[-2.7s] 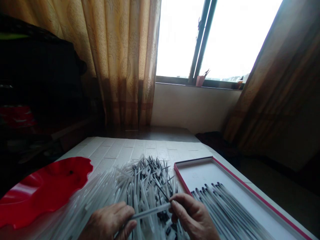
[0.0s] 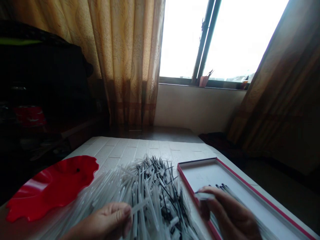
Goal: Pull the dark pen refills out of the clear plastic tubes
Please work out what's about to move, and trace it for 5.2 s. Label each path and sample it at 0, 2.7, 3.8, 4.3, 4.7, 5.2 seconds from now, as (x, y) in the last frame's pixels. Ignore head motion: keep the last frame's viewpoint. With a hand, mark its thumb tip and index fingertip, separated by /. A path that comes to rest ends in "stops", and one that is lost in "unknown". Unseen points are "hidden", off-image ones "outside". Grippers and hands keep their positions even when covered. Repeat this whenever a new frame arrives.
right hand: (197, 200)/(188, 195) (233, 194)/(233, 194) stops

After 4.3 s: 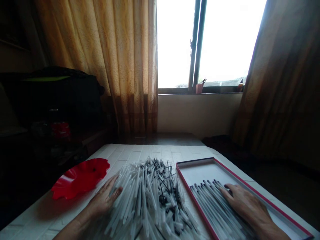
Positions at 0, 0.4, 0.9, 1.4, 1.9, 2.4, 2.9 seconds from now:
right hand: (222, 186)/(224, 188) (223, 186)/(224, 188) (222, 187)/(224, 188) (222, 185)/(224, 188) (221, 185)/(225, 191) (226, 184)/(223, 186) (214, 154)/(214, 156)

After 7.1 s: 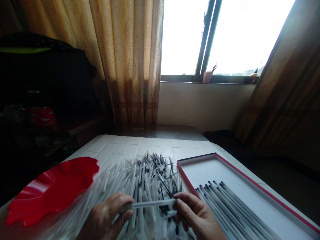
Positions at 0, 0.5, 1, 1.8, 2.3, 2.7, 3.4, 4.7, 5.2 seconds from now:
clear plastic pen tube: (147, 204) (147, 205) (147, 205) (145, 204) (145, 206) (146, 208) (133, 191) hidden hidden
dark pen refill: (151, 203) (151, 204) (151, 204) (157, 200) (153, 204) (157, 206) hidden hidden hidden
left hand: (129, 213)/(132, 208) (132, 213)/(134, 208) (132, 214)/(135, 209) (131, 215)/(136, 208) (131, 215)/(136, 209) (133, 218)/(137, 211) (124, 207)/(126, 197) unknown
right hand: (177, 199)/(173, 200) (177, 201)/(172, 200) (177, 201)/(172, 201) (180, 194)/(179, 194) (178, 195)/(173, 196) (177, 198)/(175, 202) (184, 192)/(184, 193) unknown

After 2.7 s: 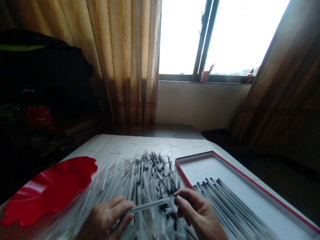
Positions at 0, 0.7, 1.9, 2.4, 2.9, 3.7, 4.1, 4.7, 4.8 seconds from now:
clear plastic pen tube: (145, 205) (132, 189) hidden hidden (124, 201) (136, 207) (143, 215) hidden hidden
clear pen cap: hidden (109, 206) hidden hidden (187, 196) hidden hidden hidden hidden
left hand: (131, 215)/(136, 208) (122, 205)/(125, 195) unknown
right hand: (174, 195)/(173, 199) (181, 189)/(182, 190) unknown

